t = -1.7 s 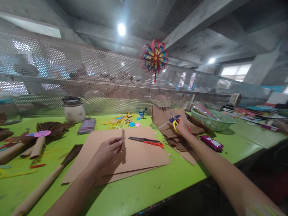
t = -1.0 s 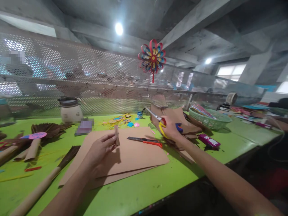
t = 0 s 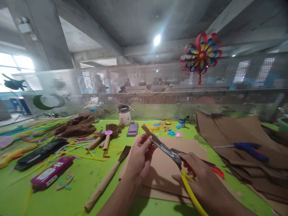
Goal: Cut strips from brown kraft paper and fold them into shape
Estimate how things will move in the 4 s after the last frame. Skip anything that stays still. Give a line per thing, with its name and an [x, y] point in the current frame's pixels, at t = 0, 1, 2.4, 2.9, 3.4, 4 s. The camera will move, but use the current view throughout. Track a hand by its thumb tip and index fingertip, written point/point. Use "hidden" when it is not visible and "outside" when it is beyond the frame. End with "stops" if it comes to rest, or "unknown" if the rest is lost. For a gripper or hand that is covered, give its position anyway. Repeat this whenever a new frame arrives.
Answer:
narrow folded brown paper strip: [150, 134] [149, 133] [150, 133] [149, 133] [151, 135] [158, 139]
left hand: [153, 139]/[149, 135] [154, 140]/[150, 135] [153, 140]/[150, 136] [152, 140]/[152, 137] [154, 140]/[152, 138] [162, 145]/[158, 145]
right hand: [176, 176]/[176, 161] [179, 180]/[177, 161] [178, 182]/[177, 163] [177, 181]/[177, 162] [177, 179]/[177, 166] [178, 176]/[175, 160]

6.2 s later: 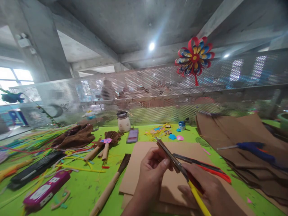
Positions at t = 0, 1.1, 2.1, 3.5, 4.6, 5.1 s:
yellow and red handled scissors: [187, 178] [191, 164] [206, 152] [223, 161] stops
narrow folded brown paper strip: [167, 155] [166, 155] [172, 161] [179, 170] [182, 163] [178, 166]
left hand: [171, 160]/[167, 158] [168, 157]/[165, 156] [174, 162]/[175, 160] [181, 169]/[181, 178] [180, 167]/[179, 165] [181, 173]/[183, 175]
right hand: [182, 187]/[178, 175] [184, 165]/[183, 158] [207, 150]/[203, 147] [185, 172]/[183, 170] [187, 164]/[186, 163] [182, 171]/[176, 165]

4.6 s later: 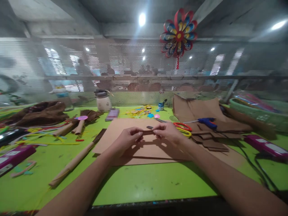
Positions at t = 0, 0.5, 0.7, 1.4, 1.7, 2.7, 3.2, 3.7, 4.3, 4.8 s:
narrow folded brown paper strip: [148, 132] [145, 135] [145, 131] [138, 129] [138, 130] [137, 131] [128, 131] [132, 131] [128, 129] [134, 134]
small square of kraft paper: [216, 146] [216, 146] [216, 146] [216, 146] [213, 142] [223, 141] [139, 147] [146, 148] [144, 142] [147, 145]
left hand: [145, 134]/[146, 134] [146, 139]/[148, 142] [145, 134]/[144, 136] [142, 129]/[141, 128] [142, 130]/[140, 129] [140, 135]/[140, 130] [138, 129]/[142, 134] [145, 134]/[143, 138] [141, 132]/[136, 135] [143, 142]/[141, 141]
right hand: [152, 133]/[152, 132] [148, 138]/[144, 135] [152, 127]/[150, 127] [218, 144]/[219, 146] [218, 143]/[216, 145] [224, 139]/[230, 146] [151, 136]/[148, 138] [147, 140]/[155, 139] [148, 133]/[149, 133] [147, 134]/[151, 135]

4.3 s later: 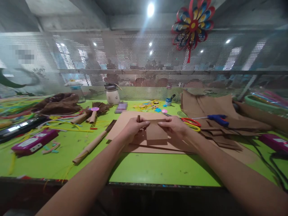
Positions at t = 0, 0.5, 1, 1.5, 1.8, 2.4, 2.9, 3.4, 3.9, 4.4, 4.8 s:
narrow folded brown paper strip: [139, 119] [144, 124] [138, 119] [143, 122] [140, 119] [140, 118] [143, 120] [143, 121] [143, 121] stops
small square of kraft paper: [156, 130] [160, 133] [153, 123] [157, 137] [156, 131] [156, 130] [155, 134] [155, 134] [153, 133] [155, 134] [156, 135]
left hand: [151, 123]/[146, 125] [153, 132]/[151, 132] [151, 123]/[146, 123] [155, 127]/[152, 130] [153, 123]/[152, 123] [151, 123]/[152, 122] [156, 124]/[151, 129] [154, 125]/[151, 129] [153, 123]/[150, 129] [155, 125]/[152, 130] [154, 126]/[152, 129]
right hand: [158, 124]/[158, 124] [157, 124]/[160, 126] [157, 122]/[158, 122] [154, 128]/[156, 130] [157, 124]/[155, 121] [158, 124]/[158, 121] [157, 127]/[155, 124] [157, 126]/[156, 124] [159, 127]/[154, 125] [156, 125]/[157, 130] [157, 124]/[160, 130]

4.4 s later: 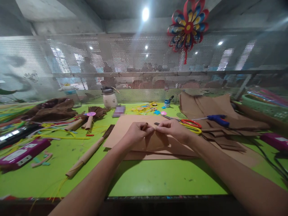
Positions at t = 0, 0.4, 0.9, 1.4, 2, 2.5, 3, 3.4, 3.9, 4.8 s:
narrow folded brown paper strip: [145, 126] [145, 127] [146, 128] [145, 127] [143, 127] [141, 126] [144, 126] [148, 134] [148, 137] hidden
small square of kraft paper: [156, 139] [157, 140] [156, 142] [158, 143] [159, 140] [160, 137] [155, 137] [158, 150] stops
left hand: [156, 130]/[153, 135] [155, 130]/[152, 134] [155, 132]/[153, 135] [155, 133]/[152, 137] [155, 132]/[150, 137] [151, 131]/[151, 134] [155, 131]/[154, 134] [151, 141]/[152, 144] [149, 143]/[152, 146] [148, 144]/[149, 145]
right hand: [156, 129]/[158, 134] [157, 128]/[161, 135] [157, 130]/[158, 134] [159, 131]/[162, 135] [161, 128]/[165, 132] [164, 121]/[159, 122] [163, 134]/[162, 139] [159, 140]/[158, 143] [158, 142]/[157, 145] [162, 144]/[166, 145]

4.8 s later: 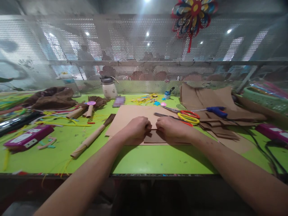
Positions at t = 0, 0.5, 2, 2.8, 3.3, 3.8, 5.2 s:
left hand: [146, 131]/[147, 133] [146, 128]/[145, 132] [149, 133]/[148, 131] [152, 125]/[150, 130] [149, 125]/[152, 126] [143, 126]/[148, 126] [147, 126]/[150, 127]
right hand: [159, 131]/[163, 133] [160, 132]/[163, 133] [159, 129]/[160, 130] [159, 128]/[156, 128] [160, 124]/[159, 126] [160, 125]/[159, 127] [156, 125]/[151, 122]

